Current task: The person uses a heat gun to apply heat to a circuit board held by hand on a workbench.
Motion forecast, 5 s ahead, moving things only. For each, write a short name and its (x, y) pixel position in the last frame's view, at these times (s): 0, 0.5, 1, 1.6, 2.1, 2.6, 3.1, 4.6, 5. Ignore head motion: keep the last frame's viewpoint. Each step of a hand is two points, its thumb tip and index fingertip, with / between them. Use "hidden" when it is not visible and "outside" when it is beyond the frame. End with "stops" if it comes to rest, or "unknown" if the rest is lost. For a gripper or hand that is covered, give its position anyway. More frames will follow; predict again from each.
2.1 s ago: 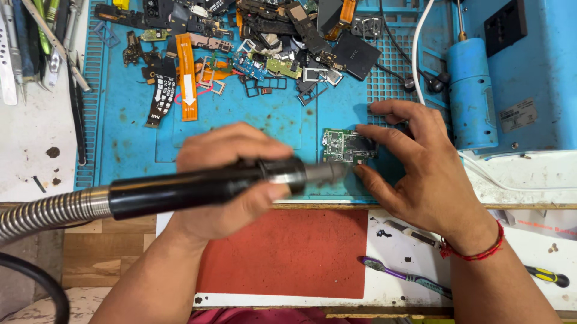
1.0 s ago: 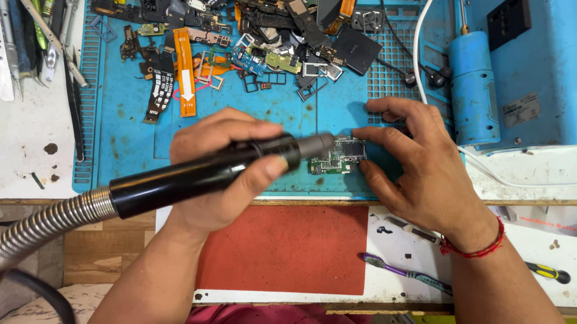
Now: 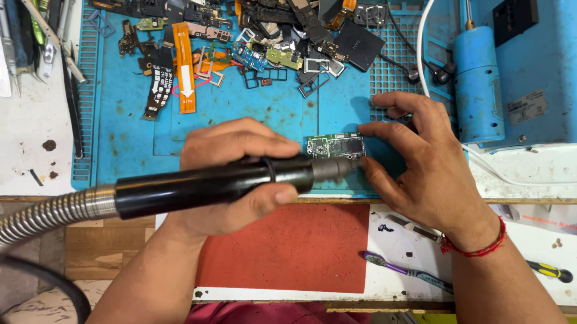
black hot air gun with hose: (221, 184) (219, 185) (211, 182) (221, 193) (229, 210) (225, 212) (207, 194) (213, 185) (207, 174)
small green circuit board: (335, 149) (335, 148) (337, 154) (341, 167) (348, 167) (348, 177) (329, 174) (327, 149) (330, 150)
left hand: (290, 182)/(286, 143) (292, 196)/(290, 151) (271, 175)/(277, 148) (277, 179)/(276, 152) (286, 205)/(288, 171) (283, 194)/(282, 163) (264, 181)/(266, 155) (285, 182)/(279, 143) (272, 175)/(273, 140)
right hand: (364, 162)/(363, 128) (364, 160)/(366, 130) (365, 165)/(364, 136) (369, 177)/(370, 148) (378, 180)/(378, 149) (378, 186)/(379, 155) (361, 182)/(360, 151) (359, 160)/(353, 130) (363, 161)/(357, 130)

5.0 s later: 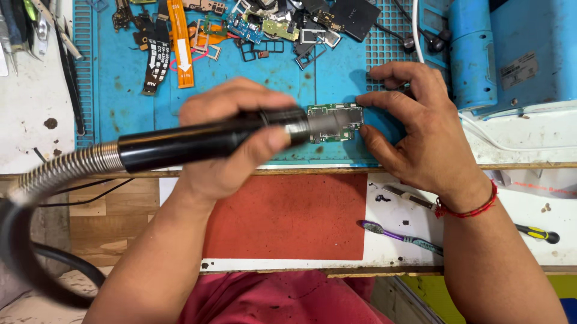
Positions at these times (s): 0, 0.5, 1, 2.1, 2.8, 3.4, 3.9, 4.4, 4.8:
black hot air gun with hose: (220, 140) (226, 146) (213, 143) (206, 149) (208, 147) (199, 142) (197, 135) (214, 143) (208, 149)
small green circuit board: (335, 121) (340, 113) (343, 115) (352, 110) (354, 114) (354, 114) (350, 118) (344, 127) (340, 118)
left hand: (284, 139)/(282, 107) (295, 142)/(289, 106) (282, 130)/(278, 101) (280, 130)/(272, 111) (276, 126)/(269, 102) (268, 123)/(265, 104) (266, 120)/(263, 102) (283, 128)/(274, 99) (283, 144)/(282, 120)
right hand: (368, 131)/(363, 99) (370, 130)/(364, 92) (371, 128)/(367, 96) (367, 134)/(372, 93) (370, 138)/(372, 94) (372, 139)/(372, 96) (370, 141)/(368, 98) (360, 148)/(361, 103) (369, 136)/(365, 96)

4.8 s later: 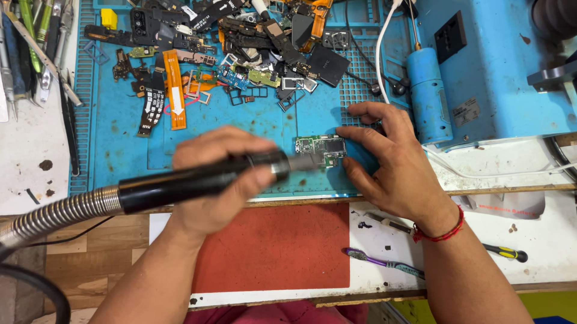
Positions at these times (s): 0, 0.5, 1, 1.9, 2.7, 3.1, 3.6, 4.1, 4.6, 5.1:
black hot air gun with hose: (209, 179) (216, 187) (213, 184) (224, 183) (214, 178) (223, 173) (225, 190) (224, 193) (214, 178) (212, 173)
left hand: (273, 173)/(271, 154) (275, 190)/(275, 159) (272, 184)/(270, 155) (283, 186)/(281, 156) (269, 171)/(265, 139) (273, 159)/(265, 135) (277, 192)/(281, 164) (280, 198)/(280, 161) (273, 170)/(270, 146) (276, 163)/(269, 138)

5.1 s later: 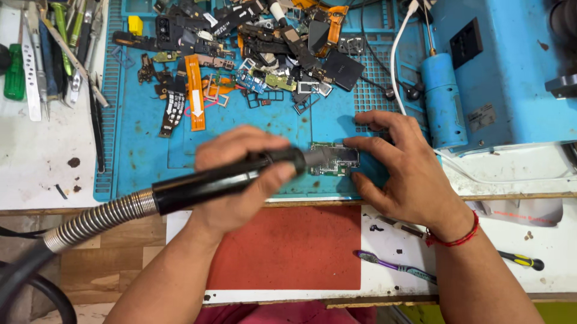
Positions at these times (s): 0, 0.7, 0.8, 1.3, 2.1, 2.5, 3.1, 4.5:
black hot air gun with hose: (233, 178) (236, 181) (243, 187) (242, 189) (233, 183) (243, 196) (227, 181) (229, 182)
left hand: (294, 169)/(287, 145) (293, 182)/(288, 149) (301, 197)/(299, 161) (299, 196)/(295, 161) (292, 179)/(286, 151) (297, 194)/(293, 162) (284, 173)/(280, 151) (285, 181)/(283, 155)

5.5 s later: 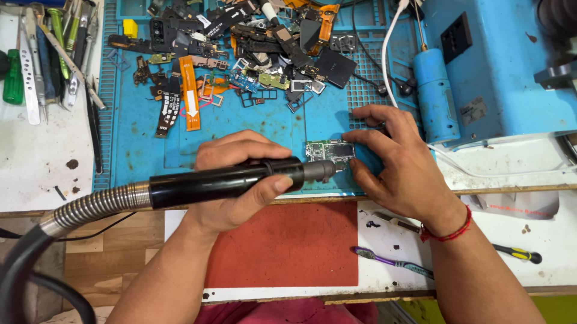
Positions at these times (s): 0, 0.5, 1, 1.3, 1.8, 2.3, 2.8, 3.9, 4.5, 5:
black hot air gun with hose: (233, 182) (213, 178) (219, 178) (212, 171) (216, 174) (209, 173) (217, 179) (230, 192) (226, 182) (223, 176)
left hand: (286, 184)/(284, 157) (267, 158)/(264, 138) (273, 165)/(270, 143) (264, 151)/(259, 134) (268, 155)/(260, 134) (263, 156)/(259, 137) (273, 165)/(269, 142) (285, 191)/(283, 164) (281, 178)/(280, 154) (277, 161)/(272, 139)
right hand: (354, 164)/(346, 136) (357, 162)/(351, 135) (345, 171)/(344, 133) (348, 171)/(345, 133) (352, 167)/(345, 130) (351, 168)/(345, 130) (350, 167)/(345, 129) (345, 172)/(344, 134) (344, 176)/(341, 139) (346, 178)/(342, 140)

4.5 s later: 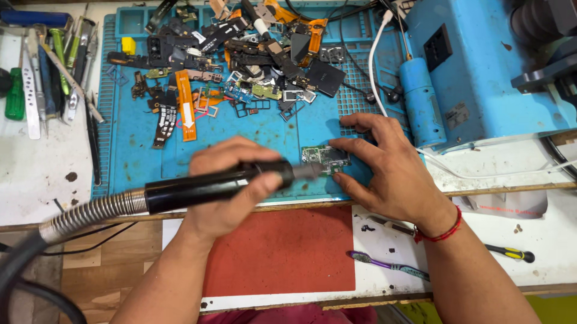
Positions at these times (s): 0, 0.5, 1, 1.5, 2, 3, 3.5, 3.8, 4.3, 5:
black hot air gun with hose: (225, 185) (222, 180) (221, 183) (214, 176) (215, 176) (217, 176) (214, 178) (218, 179) stops
left hand: (278, 180)/(276, 158) (274, 165)/(269, 144) (275, 171)/(271, 150) (265, 165)/(266, 147) (264, 158)/(261, 139) (269, 163)/(265, 142) (271, 168)/(266, 152) (271, 170)/(268, 150) (275, 177)/(270, 155) (271, 171)/(269, 153)
right hand: (338, 179)/(334, 144) (341, 181)/(336, 144) (341, 177)/(339, 138) (347, 168)/(337, 143) (343, 171)/(336, 146) stops

